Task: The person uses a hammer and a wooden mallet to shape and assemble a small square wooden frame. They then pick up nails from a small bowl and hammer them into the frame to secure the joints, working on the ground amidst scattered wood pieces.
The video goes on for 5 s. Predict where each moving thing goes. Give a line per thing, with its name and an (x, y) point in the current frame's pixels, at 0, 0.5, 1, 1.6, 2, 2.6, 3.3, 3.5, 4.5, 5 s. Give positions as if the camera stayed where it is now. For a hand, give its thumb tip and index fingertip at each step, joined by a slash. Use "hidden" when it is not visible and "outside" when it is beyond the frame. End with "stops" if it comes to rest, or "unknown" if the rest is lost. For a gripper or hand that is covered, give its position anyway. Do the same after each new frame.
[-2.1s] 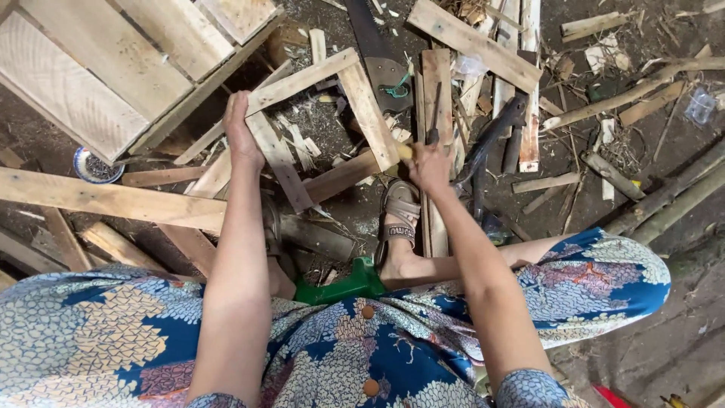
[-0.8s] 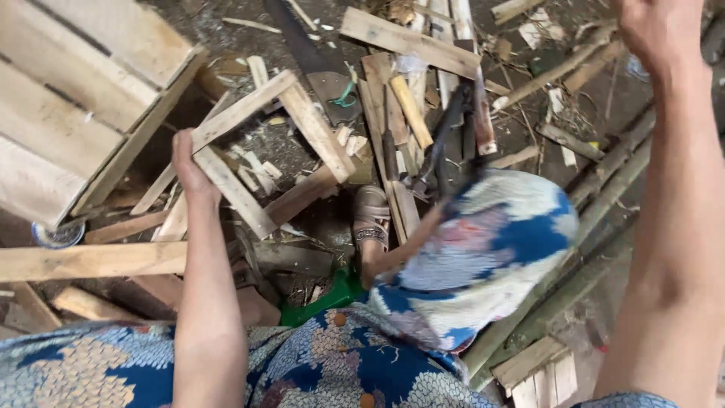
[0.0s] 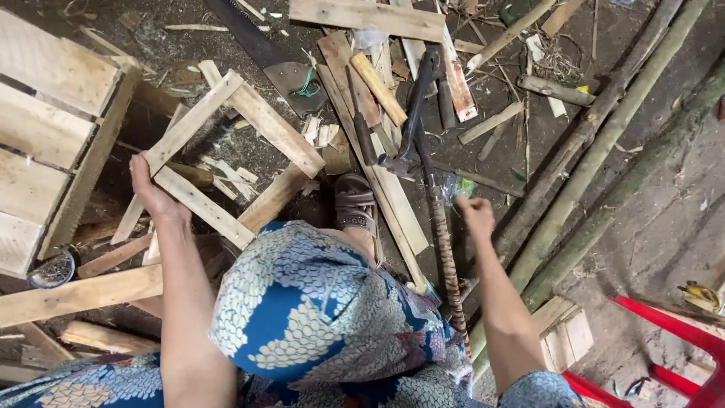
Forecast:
small square wooden frame: (234, 159) (228, 166) (209, 174) (222, 175) (219, 169) (232, 169) (211, 177) (219, 180) (224, 186) (231, 184)
blue-rimmed bowl of nails: (52, 271) (52, 271) (52, 271) (52, 271) (52, 271) (52, 271) (52, 271) (52, 271) (49, 278) outside
left hand: (135, 162)/(149, 157) (129, 163)/(139, 157) (115, 163)/(124, 154) (128, 164)/(139, 156) (91, 174)/(122, 153) (139, 167)/(147, 164) (112, 263)/(124, 264) (93, 264)/(93, 272) (68, 291)/(53, 299) outside
right hand: (463, 198)/(472, 205) (475, 114)/(472, 107) (229, 148)/(232, 141) (159, 165)/(173, 163) (156, 167)/(160, 168) (158, 164)/(169, 169) (141, 168)/(153, 178) (150, 170)/(163, 181) (156, 177)/(165, 186) (155, 180)/(164, 188)

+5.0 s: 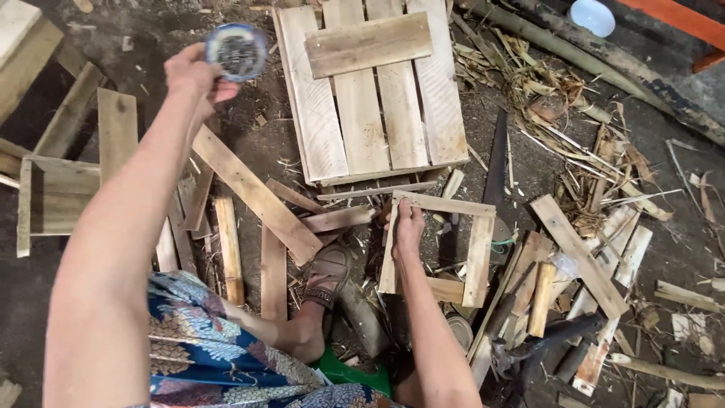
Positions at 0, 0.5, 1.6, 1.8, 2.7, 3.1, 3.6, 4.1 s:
blue-rimmed bowl of nails: (236, 52) (360, 91) stops
left hand: (218, 72)/(211, 48) (338, 101)/(340, 75) (358, 95)/(348, 85) (357, 86)/(352, 85) (362, 86)/(354, 90) (353, 87)/(361, 92) (364, 87)/(364, 83) (363, 91)/(368, 88)

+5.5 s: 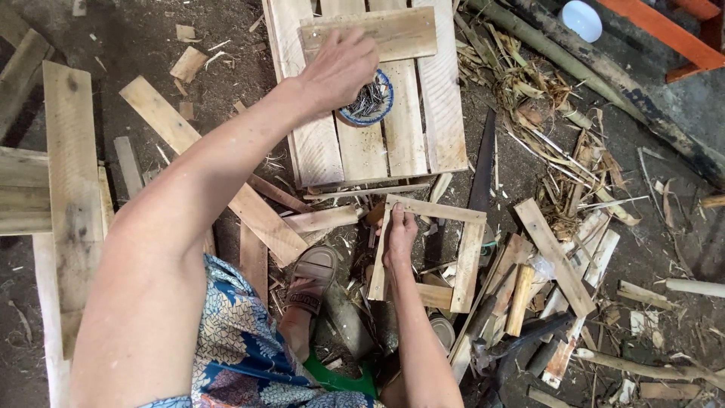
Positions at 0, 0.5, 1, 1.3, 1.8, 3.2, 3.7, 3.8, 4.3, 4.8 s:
left hand: (361, 65)/(362, 72) (373, 48)/(363, 58) (353, 76)/(342, 82) (327, 83)/(333, 94) (332, 68)/(332, 78) (358, 72)/(353, 76) (362, 78)/(360, 75) (362, 78)/(362, 75) (365, 77)/(362, 75) (364, 76)/(369, 69)

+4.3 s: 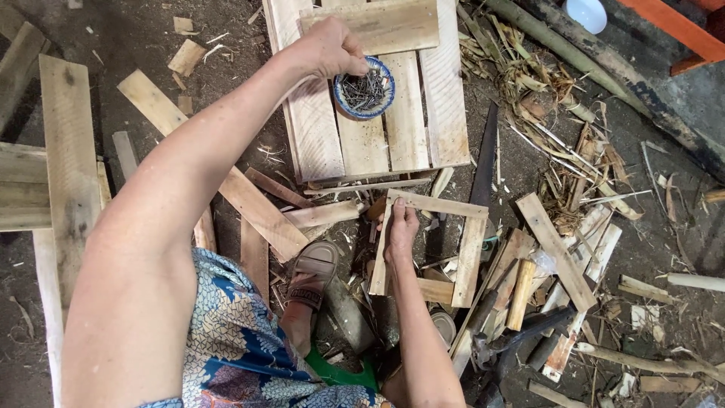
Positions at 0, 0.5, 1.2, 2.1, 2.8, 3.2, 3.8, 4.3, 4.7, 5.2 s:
short pale wooden slat: (322, 214) (322, 214) (322, 214) (322, 214) (305, 216) (316, 212) stops
small metal nail: hidden hidden (358, 65) (387, 200) hidden hidden hidden hidden hidden hidden
left hand: (363, 74)/(360, 72) (363, 73)/(367, 66) (354, 58)/(360, 55) (385, 202)/(389, 197) (343, 195)/(340, 195) (344, 191)/(344, 197) (372, 209)/(377, 207) (379, 207)/(382, 209) (335, 205)/(336, 204) (371, 198)/(377, 190)

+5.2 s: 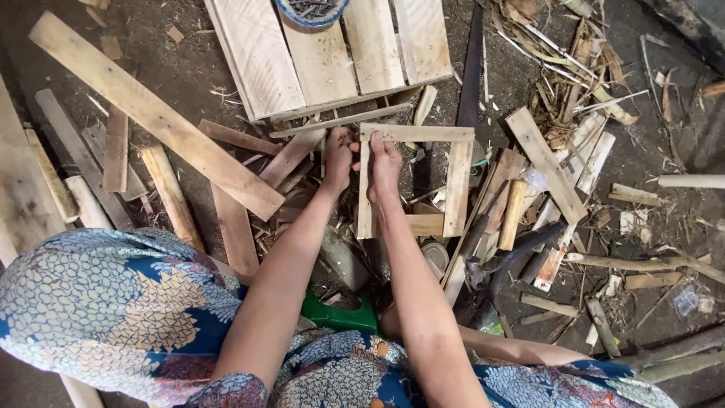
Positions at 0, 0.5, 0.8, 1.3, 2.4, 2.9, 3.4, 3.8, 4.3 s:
small metal nail: hidden hidden hidden (360, 126) (339, 122) (359, 131) (377, 142) hidden hidden
left hand: (347, 142)/(353, 133) (344, 119)/(350, 135) (345, 119)/(351, 137) (357, 124)/(360, 125) (339, 126)/(340, 124) (358, 132)/(357, 128) (376, 141)/(376, 136) (383, 102)/(386, 98) outside

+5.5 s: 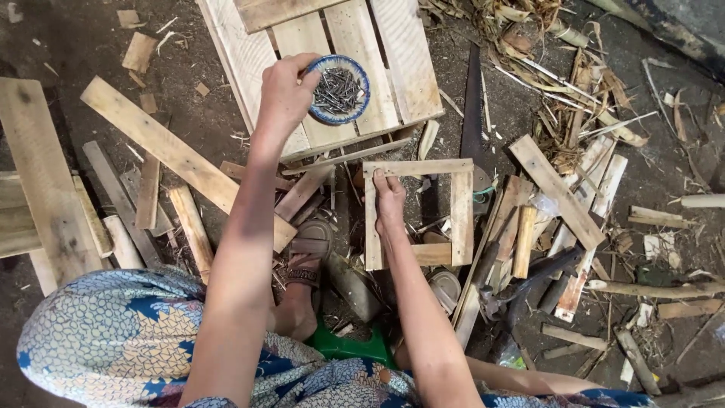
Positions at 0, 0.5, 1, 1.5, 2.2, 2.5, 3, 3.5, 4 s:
small metal nail: hidden hidden hidden hidden (335, 58) (349, 71) (358, 164) (367, 169) (368, 171)
left hand: (311, 72)/(321, 52) (310, 64)/(319, 68) (318, 58)/(323, 53) (307, 47)/(310, 61) (332, 52)/(326, 33) (345, 75)/(343, 48) (353, 170)/(356, 161) (364, 169)/(365, 166) (368, 170)/(368, 170)

